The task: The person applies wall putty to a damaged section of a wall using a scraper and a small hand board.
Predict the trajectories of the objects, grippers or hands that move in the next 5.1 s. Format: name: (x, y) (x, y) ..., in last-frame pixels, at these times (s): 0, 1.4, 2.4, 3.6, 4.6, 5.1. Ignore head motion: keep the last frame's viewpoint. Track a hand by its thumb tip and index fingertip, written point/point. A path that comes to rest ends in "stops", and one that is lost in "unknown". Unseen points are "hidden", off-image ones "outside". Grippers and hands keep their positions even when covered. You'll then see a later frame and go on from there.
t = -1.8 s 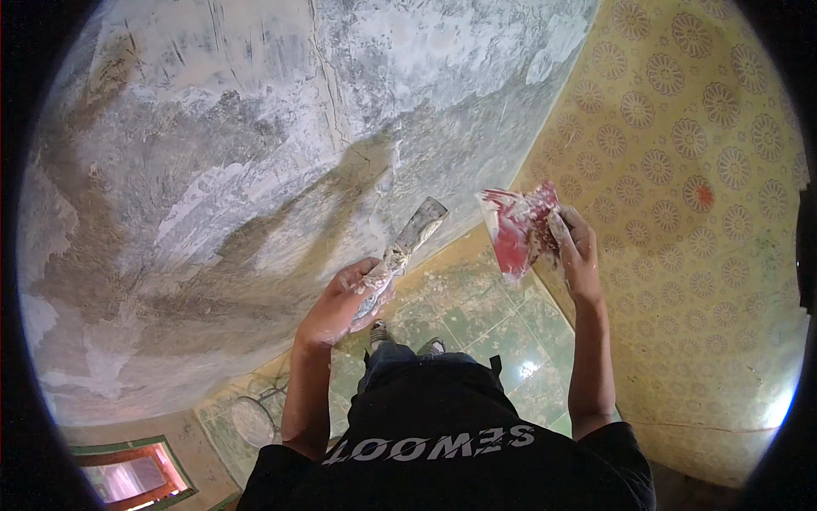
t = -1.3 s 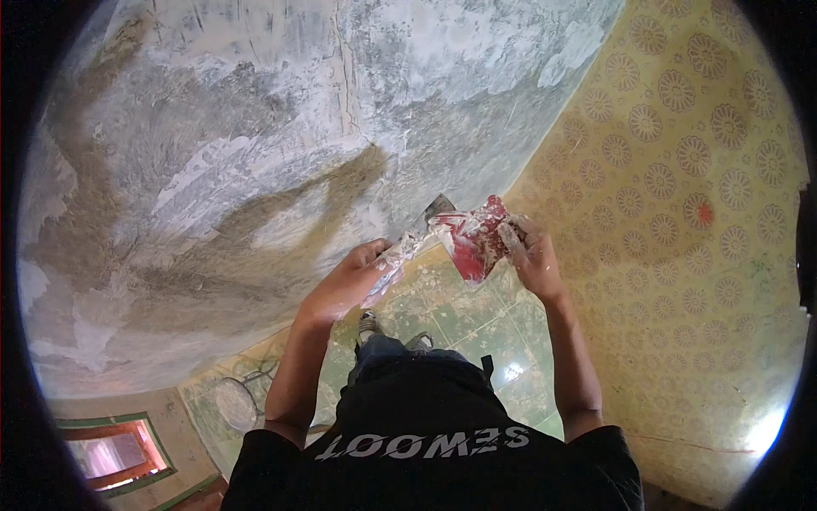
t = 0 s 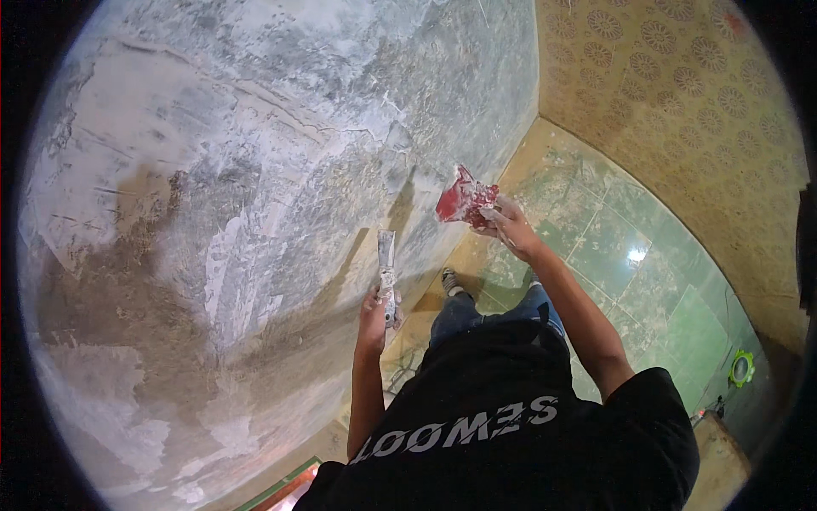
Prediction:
narrow metal putty knife: (387, 277) (303, 283) (312, 267) (318, 260) (312, 254) (330, 219)
wide red plastic scraper: (465, 199) (309, 214) (340, 203) (353, 191) (311, 147) (351, 173)
left hand: (388, 293)/(391, 288) (299, 296)/(306, 288) (308, 282)/(315, 277) (313, 275)/(320, 266) (307, 269)/(315, 262) (325, 236)/(338, 225)
right hand: (487, 210)/(479, 199) (309, 208)/(312, 210) (342, 192)/(346, 203) (357, 185)/(358, 190) (314, 148)/(318, 147) (372, 204)/(367, 187)

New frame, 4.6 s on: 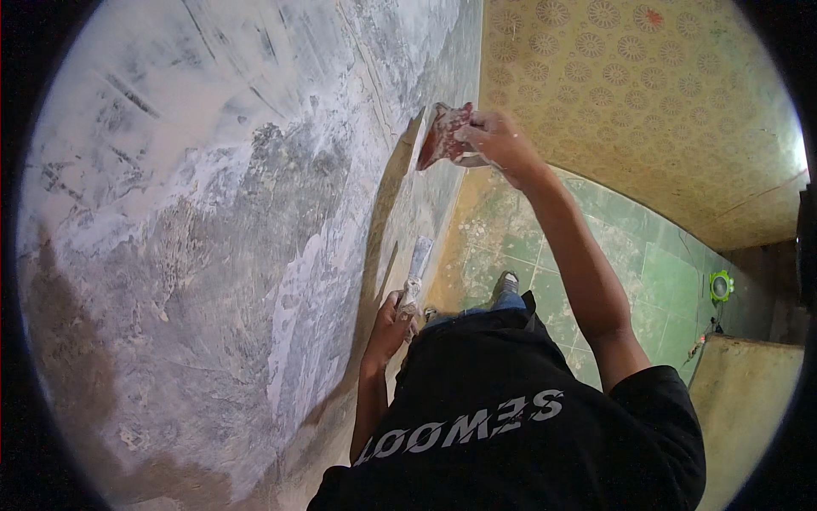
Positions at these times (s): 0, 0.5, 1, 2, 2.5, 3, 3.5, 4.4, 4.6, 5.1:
narrow metal putty knife: (412, 286) (472, 221) (608, 143) (625, 170) (620, 187) (617, 212) (600, 229) (507, 327) (479, 334) (452, 334)
wide red plastic scraper: (446, 135) (520, 157) (606, 140) (600, 146) (642, 127) (634, 167) (614, 200) (523, 202) (498, 216) (473, 219)
left hand: (414, 307)/(416, 297) (473, 243)/(480, 228) (622, 168)/(617, 157) (640, 190)/(630, 179) (633, 214)/(617, 201) (624, 232)/(618, 223) (605, 241)/(606, 239) (520, 342)/(511, 332) (494, 353)/(486, 342) (463, 356)/(455, 342)
right hand: (460, 133)/(452, 137) (552, 184)/(542, 169) (627, 162)/(616, 148) (626, 178)/(618, 156) (659, 115)/(644, 99) (645, 145)/(634, 136) (620, 178)/(605, 170) (539, 208)/(525, 198) (513, 215)/(503, 209) (484, 214)/(474, 215)

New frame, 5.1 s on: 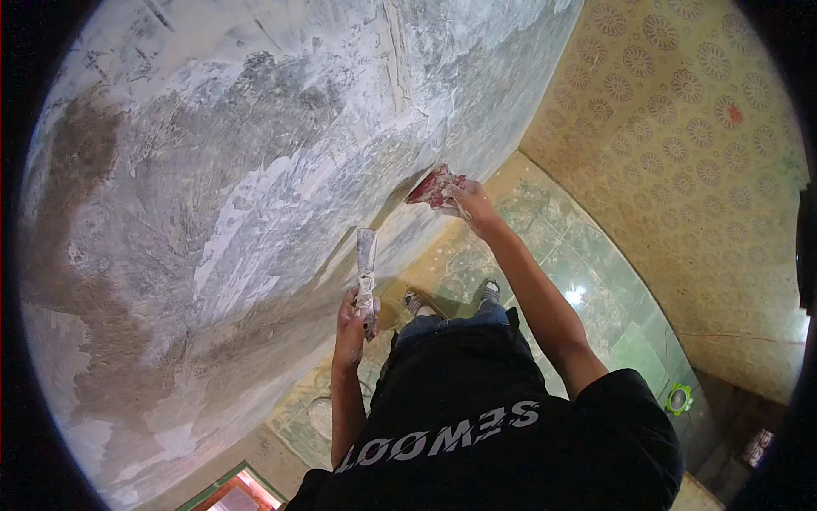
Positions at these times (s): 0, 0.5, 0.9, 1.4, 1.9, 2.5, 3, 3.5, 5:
narrow metal putty knife: (366, 281) (350, 273) (336, 270) (321, 270) (322, 257) (378, 241) (364, 238) (331, 254) (346, 258)
wide red plastic scraper: (437, 188) (417, 174) (380, 178) (339, 176) (316, 130) (446, 171) (416, 159) (378, 165) (432, 181)
left hand: (366, 305)/(367, 290) (347, 296)/(351, 282) (334, 290)/(339, 279) (318, 285)/(324, 279) (317, 274)/(326, 266) (370, 256)/(380, 250) (357, 254)/(367, 247) (324, 267)/(335, 260) (341, 276)/(349, 269)
right hand: (449, 187)/(440, 185) (427, 170)/(419, 172) (388, 174)/(385, 175) (345, 164)/(352, 168) (321, 113)/(337, 113) (458, 171)/(457, 162) (420, 160)/(418, 149) (380, 164)/(382, 155) (440, 185)/(440, 173)

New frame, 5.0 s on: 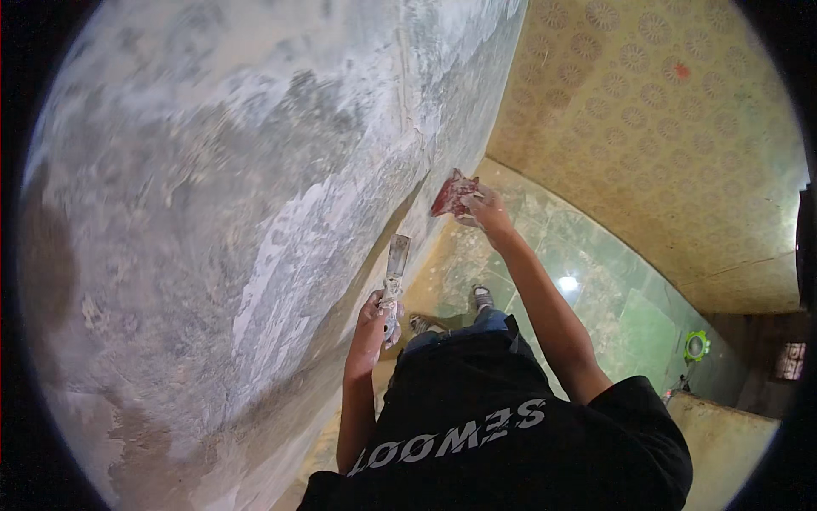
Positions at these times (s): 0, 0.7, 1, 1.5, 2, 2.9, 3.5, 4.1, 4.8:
narrow metal putty knife: (392, 286) (379, 315) (383, 285) (565, 300) (629, 325) (589, 307) (494, 353) (386, 342) (363, 345)
wide red plastic scraper: (454, 195) (422, 202) (444, 242) (574, 254) (671, 252) (616, 257) (551, 200) (427, 214) (359, 219)
left hand: (391, 305)/(396, 296) (378, 328)/(383, 320) (386, 309)/(391, 296) (575, 320)/(571, 303) (635, 352)/(620, 334) (596, 324)/(587, 315) (501, 364)/(498, 354) (389, 354)/(391, 347) (364, 355)/(370, 351)
right hand: (464, 198)/(460, 186) (434, 209)/(427, 202) (477, 261)/(467, 240) (595, 276)/(582, 266) (689, 230)/(681, 211) (638, 246)/(614, 239) (570, 196)/(554, 193) (443, 196)/(432, 200) (375, 195)/(373, 200)

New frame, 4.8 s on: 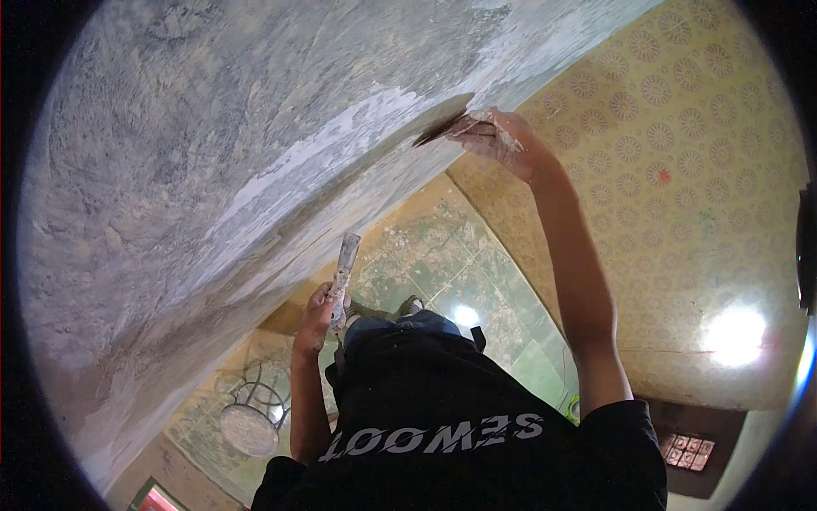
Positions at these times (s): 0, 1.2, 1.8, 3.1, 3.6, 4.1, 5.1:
narrow metal putty knife: (340, 281) (389, 263) (367, 277) (378, 295) (386, 279) (418, 240) (625, 292)
wide red plastic scraper: (446, 126) (495, 138) (476, 121) (470, 150) (531, 107) (538, 196) (658, 254)
left hand: (338, 293)/(343, 291) (388, 277)/(390, 273) (367, 290)/(370, 288) (378, 306)/(380, 304) (383, 293)/(385, 293) (409, 259)/(418, 252) (623, 305)/(621, 300)
right hand: (488, 111)/(467, 118) (509, 128)/(496, 132) (498, 95)/(480, 104) (478, 141)/(466, 138) (571, 89)/(535, 87) (553, 233)/(549, 208) (666, 264)/(661, 255)

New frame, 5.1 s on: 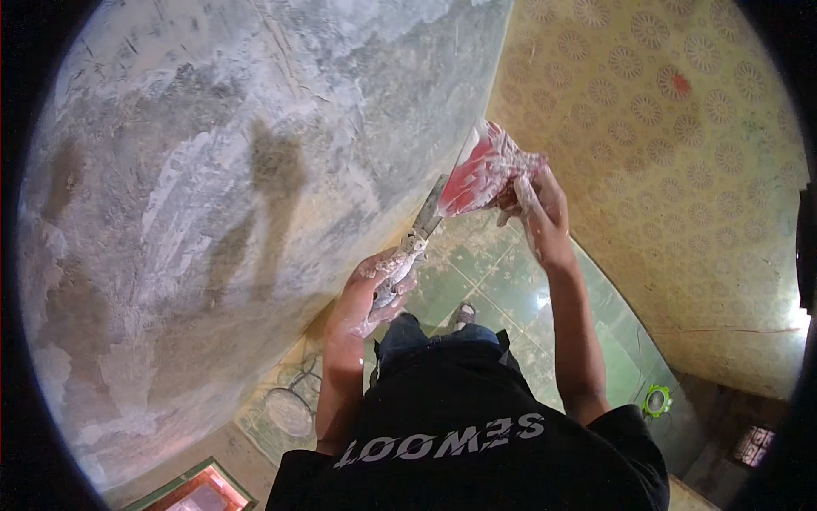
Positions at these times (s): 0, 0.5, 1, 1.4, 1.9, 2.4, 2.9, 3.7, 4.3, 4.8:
narrow metal putty knife: (412, 244) (471, 295) (500, 301) (504, 300) (520, 308) (515, 306) (457, 316) (269, 254) (259, 219) (246, 227)
wide red plastic scraper: (485, 171) (553, 265) (568, 256) (593, 254) (625, 258) (576, 293) (579, 267) (362, 167) (322, 144) (296, 146)
left hand: (392, 262)/(411, 257) (452, 320)/(470, 310) (486, 322)/(499, 314) (491, 325)/(505, 312) (505, 333)/(505, 312) (504, 329)/(495, 309) (458, 334)/(461, 325) (267, 267)/(272, 261) (253, 228)/(259, 227) (241, 236)/(248, 233)
right hand: (522, 186)/(508, 173) (582, 261)/(575, 248) (599, 256)/(587, 246) (632, 256)/(612, 242) (653, 255)/(640, 236) (600, 280)/(592, 262) (594, 267)/(581, 248) (373, 169)/(372, 161) (325, 147)/(325, 141) (298, 144)/(297, 142)

